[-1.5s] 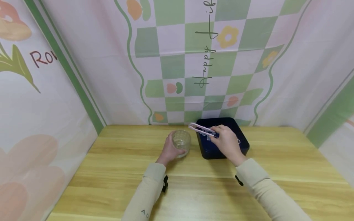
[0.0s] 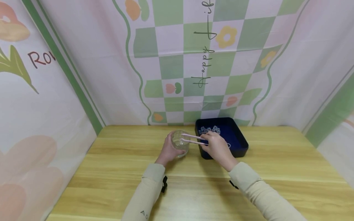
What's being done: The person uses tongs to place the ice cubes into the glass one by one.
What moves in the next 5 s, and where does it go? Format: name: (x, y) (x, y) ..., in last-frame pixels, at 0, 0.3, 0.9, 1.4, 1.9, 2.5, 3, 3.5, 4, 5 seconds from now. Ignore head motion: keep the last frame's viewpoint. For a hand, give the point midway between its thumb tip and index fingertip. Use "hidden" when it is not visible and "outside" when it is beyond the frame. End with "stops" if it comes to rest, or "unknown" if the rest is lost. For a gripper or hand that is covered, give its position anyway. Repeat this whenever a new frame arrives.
pink tongs: (197, 140) (201, 137) (216, 131) (221, 137) (221, 140) (220, 141) (220, 141) (221, 142) (224, 139) (223, 134)
clear ice cube: (208, 139) (208, 139) (208, 139) (208, 139) (208, 139) (208, 139) (208, 139) (208, 139) (210, 136) (209, 128)
right hand: (208, 141) (213, 139) (227, 133) (232, 138) (231, 141) (230, 142) (230, 142) (231, 142) (234, 141) (234, 136)

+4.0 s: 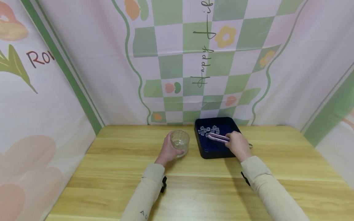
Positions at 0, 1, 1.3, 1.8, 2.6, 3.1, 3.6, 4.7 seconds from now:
pink tongs: (223, 139) (222, 133) (215, 131) (201, 134) (196, 139) (196, 138) (203, 132) (221, 131)
clear ice cube: (210, 136) (208, 128) (200, 126) (186, 129) (181, 135) hidden hidden hidden
right hand: (234, 140) (233, 135) (226, 133) (212, 136) (207, 140) (207, 140) (213, 134) (232, 133)

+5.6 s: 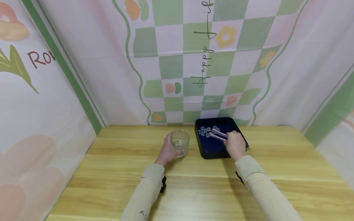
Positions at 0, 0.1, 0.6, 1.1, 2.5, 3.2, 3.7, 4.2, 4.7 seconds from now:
pink tongs: (223, 136) (223, 137) (222, 137) (221, 137) (227, 133) (219, 130) (206, 132) (199, 138) (198, 140)
clear ice cube: (212, 133) (212, 133) (212, 133) (210, 134) (214, 128) (203, 124) (190, 127) (183, 135) (181, 137)
right hand: (233, 139) (233, 140) (233, 141) (232, 139) (238, 135) (229, 132) (216, 134) (209, 140) (207, 141)

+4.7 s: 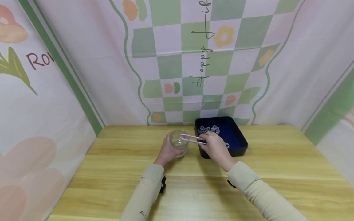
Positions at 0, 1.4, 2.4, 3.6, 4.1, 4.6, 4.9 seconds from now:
pink tongs: (197, 140) (209, 130) (229, 130) (226, 135) stops
right hand: (207, 141) (219, 131) (239, 132) (239, 139) stops

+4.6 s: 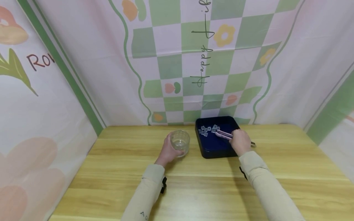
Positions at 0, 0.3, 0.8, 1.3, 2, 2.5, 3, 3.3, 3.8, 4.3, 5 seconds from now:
pink tongs: (228, 136) (230, 136) (228, 133) (221, 129) (201, 135) (198, 139) (198, 141) (198, 141) (198, 141) (206, 129) (226, 123)
clear ice cube: (218, 132) (218, 132) (215, 128) (206, 124) (185, 130) (182, 136) (182, 138) (182, 138) hidden hidden hidden
right hand: (240, 140) (240, 140) (239, 135) (232, 131) (211, 137) (208, 141) (208, 142) (207, 143) (207, 142) (216, 131) (236, 126)

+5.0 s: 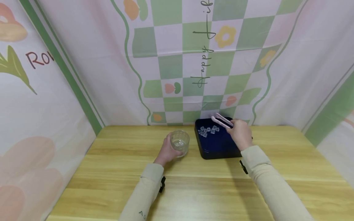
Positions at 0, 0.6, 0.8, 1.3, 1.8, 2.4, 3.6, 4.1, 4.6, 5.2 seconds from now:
pink tongs: (226, 123) (229, 130) (228, 131) (226, 133) (225, 133) (225, 135) (229, 126) (219, 125) (208, 130) (197, 139)
clear ice cube: (217, 130) (217, 130) (217, 130) (217, 130) (215, 128) (215, 131) (216, 119) (203, 118) (191, 124) (182, 135)
right hand: (236, 126) (239, 134) (239, 136) (237, 138) (236, 138) (235, 139) (239, 129) (229, 127) (218, 133) (207, 141)

